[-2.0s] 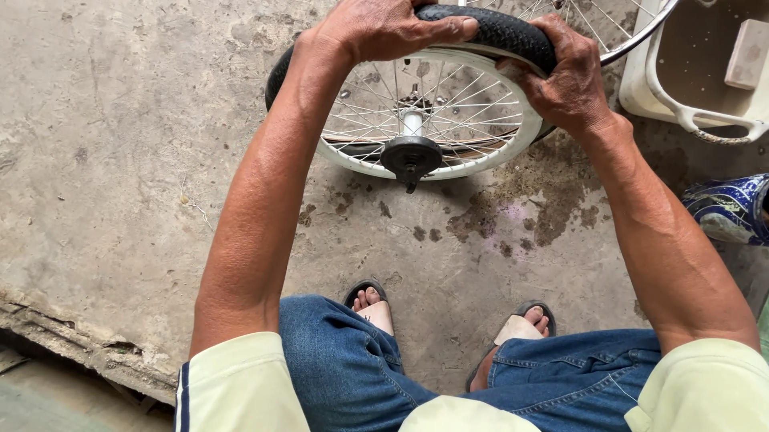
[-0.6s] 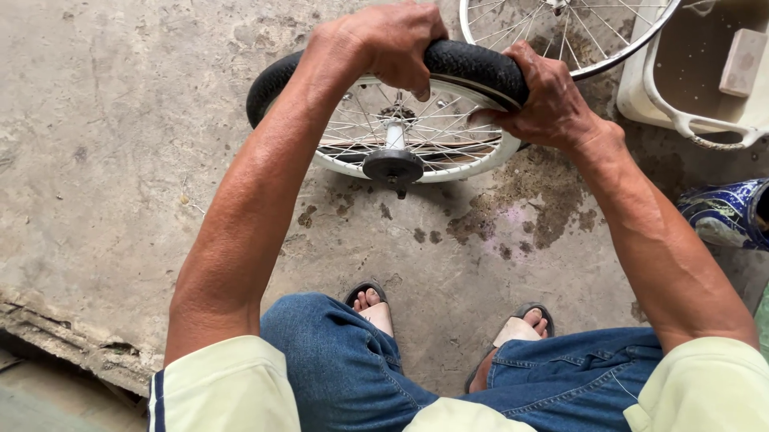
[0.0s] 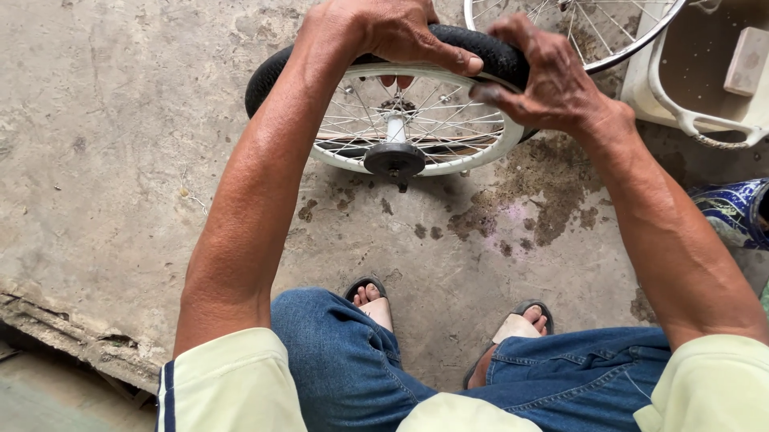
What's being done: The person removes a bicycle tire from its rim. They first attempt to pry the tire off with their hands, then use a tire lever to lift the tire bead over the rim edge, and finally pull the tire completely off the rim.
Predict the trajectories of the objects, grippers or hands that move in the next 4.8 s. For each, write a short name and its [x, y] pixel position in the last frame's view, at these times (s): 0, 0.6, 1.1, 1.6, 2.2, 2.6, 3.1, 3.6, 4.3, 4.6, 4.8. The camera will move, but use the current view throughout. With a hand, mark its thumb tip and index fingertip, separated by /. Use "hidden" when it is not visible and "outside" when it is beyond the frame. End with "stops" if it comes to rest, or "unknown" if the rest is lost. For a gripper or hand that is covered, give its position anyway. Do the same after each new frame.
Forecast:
small white spoked wheel rim: [399, 121] [401, 117] [393, 116] [385, 112] [376, 117] [362, 120] [343, 116] [344, 111] [332, 81] [352, 92] [379, 120]
black bicycle tire with tan sidewall: [390, 96] [393, 91] [392, 90] [385, 85] [379, 91] [363, 94] [343, 89] [345, 81] [346, 48] [357, 92] [387, 123]
left hand: [470, 72]/[416, 66] [455, 74]/[437, 42] [417, 66]/[417, 41] [389, 64]/[383, 33] [371, 83]/[366, 41] [332, 89]/[329, 50] [289, 81]/[285, 50] [294, 75]/[288, 41] [258, 79]/[256, 60] [318, 135]/[318, 135] [368, 194]/[369, 191]
right hand: [474, 95]/[492, 48] [468, 61]/[480, 29] [493, 103]/[511, 58] [478, 93]/[501, 62] [469, 103]/[487, 54] [465, 127]/[472, 63] [443, 118]/[450, 62] [446, 110]/[455, 54] [443, 54]/[441, 14] [458, 61]/[447, 36] [480, 92]/[471, 71]

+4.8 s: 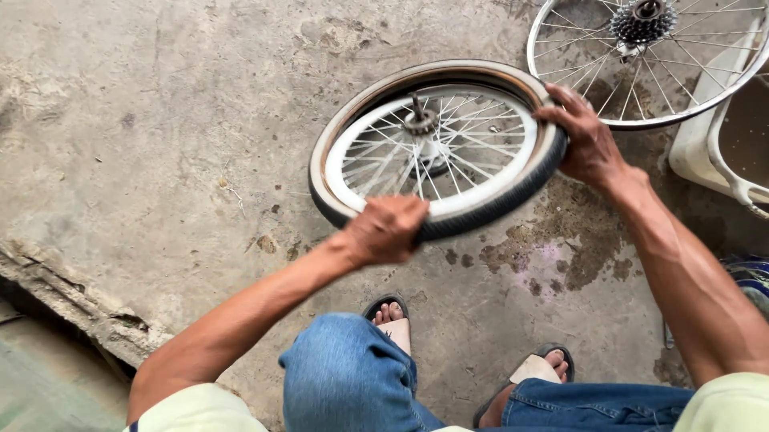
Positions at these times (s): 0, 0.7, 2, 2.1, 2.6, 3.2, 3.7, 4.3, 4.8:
small white spoked wheel rim: [430, 146] [440, 175] [441, 187] [441, 187] [442, 185] [441, 185] [441, 185] [446, 153] [449, 161]
black bicycle tire with tan sidewall: [437, 150] [443, 175] [442, 179] [443, 180] [447, 176] [444, 178] [444, 180] [448, 149] [451, 154]
left hand: [412, 220]/[414, 217] [448, 269]/[457, 257] [366, 143]/[362, 126] [366, 142]/[363, 125] [358, 140]/[347, 129] [369, 173]/[344, 143] [394, 284]/[404, 266] [400, 254]/[407, 238] [398, 262]/[412, 247]
right hand: [537, 134]/[534, 114] [527, 180]/[557, 164] [538, 188]/[560, 175] [537, 188]/[557, 175] [536, 190]/[562, 170] [503, 235]/[498, 232] [441, 306]/[432, 263] [444, 270]/[434, 226] [432, 268]/[433, 232]

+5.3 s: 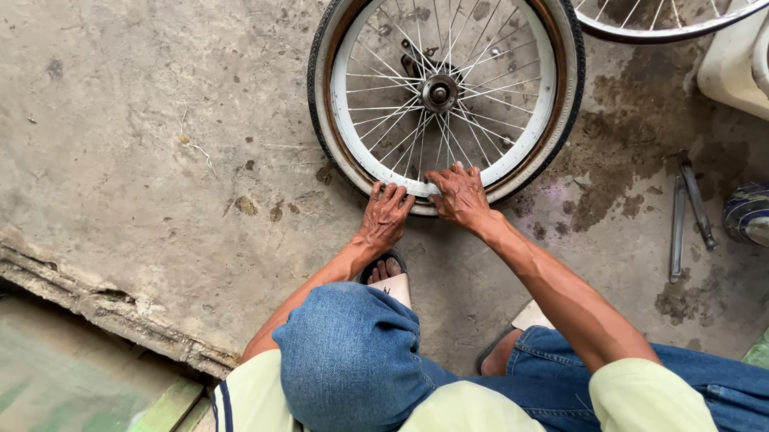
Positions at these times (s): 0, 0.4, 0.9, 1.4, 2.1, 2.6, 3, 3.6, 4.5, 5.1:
black bicycle tire with tan sidewall: [446, 84] [447, 85] [444, 86] [444, 84] [445, 89] [444, 88] [444, 88] [444, 90] [428, 82] [440, 81]
flat metal tire lever: [678, 229] [678, 229] [678, 229] [678, 229] [678, 229] [678, 229] [678, 229] [678, 229] [663, 214] [515, 189]
left hand: [397, 214]/[411, 194] [400, 215]/[414, 195] [398, 216]/[416, 196] [418, 204]/[410, 179] [415, 198]/[410, 183] [416, 198]/[409, 183] [422, 198]/[415, 183] [423, 197]/[416, 186] [429, 198]/[433, 179] [445, 192]/[448, 172]
right hand: [432, 198]/[428, 174] [433, 198]/[428, 178] [431, 198]/[427, 180] [432, 197]/[429, 178] [432, 201]/[429, 179] [432, 199]/[430, 180] [439, 228]/[443, 202] [433, 228]/[441, 205] [655, 229]/[679, 223] [523, 210]/[520, 193]

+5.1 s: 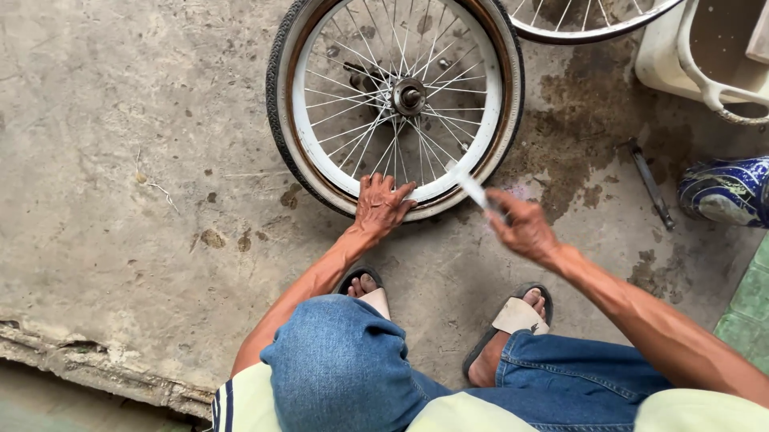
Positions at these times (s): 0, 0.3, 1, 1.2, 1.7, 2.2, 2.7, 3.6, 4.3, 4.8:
black bicycle tire with tan sidewall: [395, 95] [396, 95] [396, 96] [395, 98] [398, 99] [401, 92] [405, 92] [402, 96] [400, 97] [407, 127]
flat metal tire lever: [477, 194] [468, 224] [456, 223] [459, 217] [458, 217] [454, 180] [451, 166] [499, 204] [548, 177] [548, 177]
left hand: [412, 203]/[413, 183] [414, 202]/[415, 183] [413, 204]/[414, 184] [400, 219]/[411, 191] [404, 216]/[404, 195] [412, 206]/[406, 189] [410, 203]/[411, 187] [405, 207]/[411, 193] [423, 203]/[422, 187] [435, 201]/[434, 185]
right hand: [489, 213]/[484, 196] [473, 235]/[470, 217] [460, 237]/[456, 220] [467, 233]/[462, 220] [464, 238]/[461, 223] [454, 184]/[444, 172] [451, 181]/[442, 171] [510, 214]/[494, 189] [445, 225]/[447, 194] [453, 253]/[448, 230]

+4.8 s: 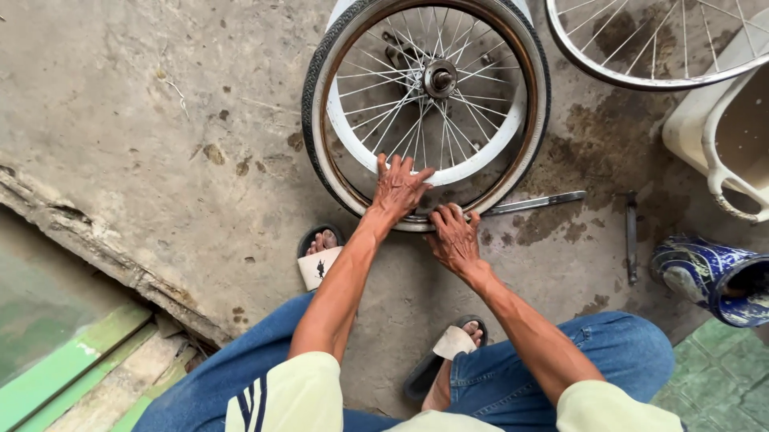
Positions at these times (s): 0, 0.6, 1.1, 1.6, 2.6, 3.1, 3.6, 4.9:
black bicycle tire with tan sidewall: [427, 108] [438, 107] [437, 110] [438, 107] [442, 99] [443, 106] stops
black rubber inner tube: hidden hidden hidden hidden [425, 177] [420, 183] [422, 201] [423, 183]
left hand: [429, 187]/[432, 172] [403, 183]/[408, 165] [357, 168]/[325, 160] [357, 159]/[329, 149] [366, 135]/[332, 118] [366, 147]/[326, 133] [386, 179]/[358, 172] [380, 186]/[361, 171]
right hand: [428, 240]/[430, 218] [442, 237]/[444, 217] [436, 219]/[437, 213] [428, 210]/[436, 215] [454, 163]/[454, 169] [429, 197]/[438, 188] [434, 217]/[438, 209] [433, 179]/[429, 182]

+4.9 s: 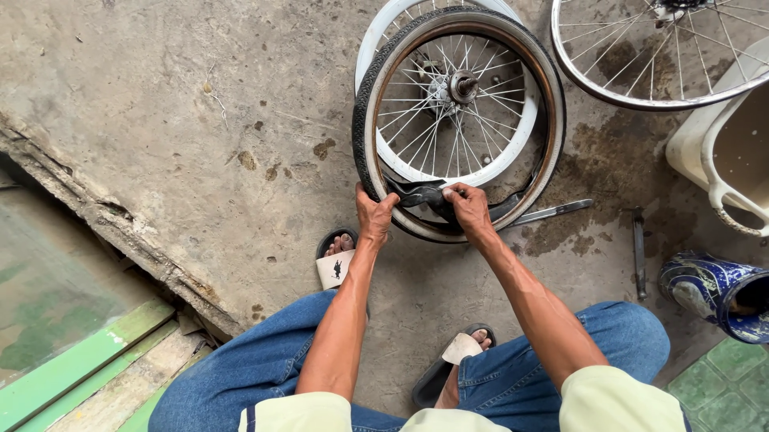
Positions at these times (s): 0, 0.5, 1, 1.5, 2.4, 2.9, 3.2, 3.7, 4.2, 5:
black bicycle tire with tan sidewall: [459, 124] [458, 124] [458, 128] [466, 131] [489, 142] [500, 154] [496, 156] [476, 157] [492, 172] [511, 179]
black rubber inner tube: [435, 194] [441, 177] [486, 148] [509, 149] [445, 217] [451, 221] [423, 214] [462, 184] [457, 158] [560, 118]
left hand: [395, 196]/[378, 181] [392, 179]/[379, 175] [378, 178]/[375, 178] [381, 171]/[381, 175] [418, 187]/[401, 180] [441, 165]/[407, 142] [473, 64]/[441, 49] [411, 65]/[402, 62] [420, 91]/[412, 90] [424, 75]/[475, 120]
right hand: [445, 191]/[441, 194] [462, 171]/[458, 176] [533, 151]/[530, 153] [587, 170]/[579, 175] [457, 78]/[435, 92] [473, 110]/[472, 77] [439, 120]/[443, 87] [473, 168]/[465, 151] [427, 189]/[413, 180] [612, 101]/[617, 125]

